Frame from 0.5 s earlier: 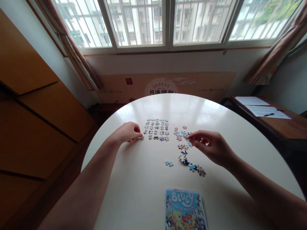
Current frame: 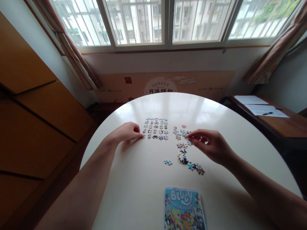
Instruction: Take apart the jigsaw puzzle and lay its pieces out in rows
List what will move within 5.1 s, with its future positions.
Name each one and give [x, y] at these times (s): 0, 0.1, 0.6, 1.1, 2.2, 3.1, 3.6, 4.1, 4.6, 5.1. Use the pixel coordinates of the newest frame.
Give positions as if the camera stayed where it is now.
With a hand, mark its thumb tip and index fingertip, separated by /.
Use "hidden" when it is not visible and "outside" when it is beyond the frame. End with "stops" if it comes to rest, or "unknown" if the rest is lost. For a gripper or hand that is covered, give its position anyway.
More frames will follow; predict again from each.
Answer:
yellow puzzle piece: hidden hidden [180, 156] [180, 155] [179, 154] [180, 156] [173, 151] stops
orange patterned puzzle piece: hidden hidden [184, 156] [193, 151] hidden hidden hidden [199, 141] stops
navy and white puzzle piece: hidden hidden hidden hidden hidden [189, 154] [195, 153] stops
multicolored puzzle piece: [200, 170] [200, 170] [200, 170] [200, 170] [200, 170] [200, 170] [200, 170] [200, 170] [204, 170] [206, 173]
left hand: [145, 137]/[138, 137] [145, 137]/[138, 136] [156, 132]/[145, 135] [179, 159]/[181, 154] [175, 154]/[177, 155] [176, 156]/[177, 157] [171, 152]/[171, 153] [164, 160]/[158, 161] [168, 158]/[159, 160] [168, 155]/[158, 157]
right hand: [189, 139]/[187, 139] [188, 141]/[186, 141] [187, 161]/[183, 160] [196, 153]/[198, 156] [190, 160]/[187, 159] [194, 157]/[189, 159] [199, 150]/[194, 150] [204, 163]/[207, 163] [207, 171]/[213, 167] [205, 171]/[214, 167]

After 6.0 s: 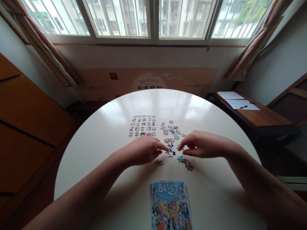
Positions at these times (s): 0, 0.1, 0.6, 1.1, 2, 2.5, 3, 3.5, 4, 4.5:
dark greenish puzzle piece: hidden hidden hidden hidden [186, 162] [186, 162] [189, 161] [190, 159] [172, 144] [153, 128]
left hand: [161, 153]/[170, 154] [161, 153]/[170, 156] [163, 155]/[171, 159] [167, 158]/[181, 163] [154, 140]/[161, 141] [154, 145]/[163, 148] [156, 146]/[164, 150] [159, 151]/[167, 156] [173, 158]/[177, 162] [151, 126]/[152, 127]
right hand: [186, 153]/[179, 154] [186, 153]/[175, 154] [194, 154]/[181, 161] [193, 171]/[193, 167] [196, 164]/[198, 163] [192, 159]/[189, 157] [196, 160]/[190, 162] [197, 162]/[191, 161] [197, 170]/[195, 166] [174, 146]/[170, 143]

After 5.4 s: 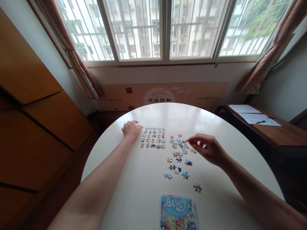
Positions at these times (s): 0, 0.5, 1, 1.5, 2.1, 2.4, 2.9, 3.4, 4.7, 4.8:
pink puzzle piece: [180, 136] [180, 136] [180, 136] [182, 129] [186, 120] stops
pink and orange puzzle piece: [172, 137] [172, 137] [172, 137] [172, 137] [172, 137] [172, 137] [185, 130] [191, 121] stops
left hand: [139, 126]/[137, 123] [141, 126]/[139, 123] [135, 123]/[136, 121] [134, 121]/[135, 122] [134, 121]/[134, 121] [134, 121]/[134, 122] [135, 121]/[134, 122] [135, 122]/[135, 122] [137, 124]/[136, 122] [137, 125]/[136, 123]
right hand: [190, 143]/[187, 143] [191, 142]/[188, 142] [189, 137]/[184, 136] [183, 129]/[182, 131] [188, 120]/[186, 120] [178, 128]/[176, 128] [186, 131]/[185, 131] [193, 121]/[190, 121] stops

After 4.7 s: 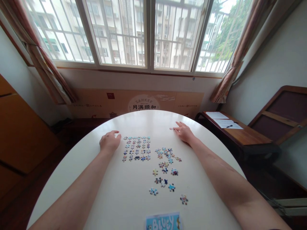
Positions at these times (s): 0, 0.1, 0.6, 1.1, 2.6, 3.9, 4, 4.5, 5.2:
pale blue patterned puzzle piece: [157, 151] [157, 151] [157, 151] [157, 151] [157, 151] [183, 130] [183, 130] [180, 129] [180, 129]
pastel patterned puzzle piece: [164, 149] [164, 149] [164, 149] [164, 149] [177, 129] stops
right hand: [176, 130]/[173, 129] [176, 130]/[173, 129] [176, 129]/[173, 128] [164, 150]/[163, 147] [178, 127]/[176, 127] [185, 131]/[185, 131] [185, 131]/[184, 130] [182, 129]/[180, 129] [161, 150]/[160, 149]

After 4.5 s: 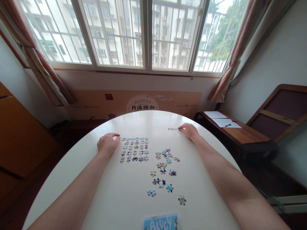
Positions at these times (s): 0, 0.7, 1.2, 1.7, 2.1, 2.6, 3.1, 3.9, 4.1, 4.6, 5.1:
light blue puzzle piece: [159, 154] [159, 154] [161, 143] [184, 132] [183, 129] [181, 129] hidden hidden hidden hidden hidden
blue and white puzzle piece: [168, 151] [168, 151] [168, 151] [168, 151] [168, 151] [168, 151] [168, 151] [169, 139] [171, 139] [171, 132] [170, 132]
right hand: [180, 129]/[178, 129] [159, 151]/[158, 150] [161, 144]/[160, 143] [184, 132]/[185, 131] [184, 129]/[183, 128] [183, 129]/[182, 129] [170, 147]/[169, 145] [171, 139]/[171, 138] [173, 139]/[171, 139] [173, 133]/[171, 133] [172, 133]/[170, 132]

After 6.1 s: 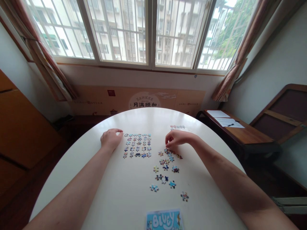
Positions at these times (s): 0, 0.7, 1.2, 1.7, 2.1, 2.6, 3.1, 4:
beige and blue puzzle piece: [167, 150] [169, 141] [170, 141] [171, 140] [177, 132] [176, 130] stops
right hand: [168, 147]/[167, 147] [170, 142]/[168, 141] [176, 145]/[174, 144] [173, 142]/[170, 142] [180, 133]/[177, 131] [179, 132]/[176, 130] [179, 132]/[175, 130] [178, 149]/[174, 148]

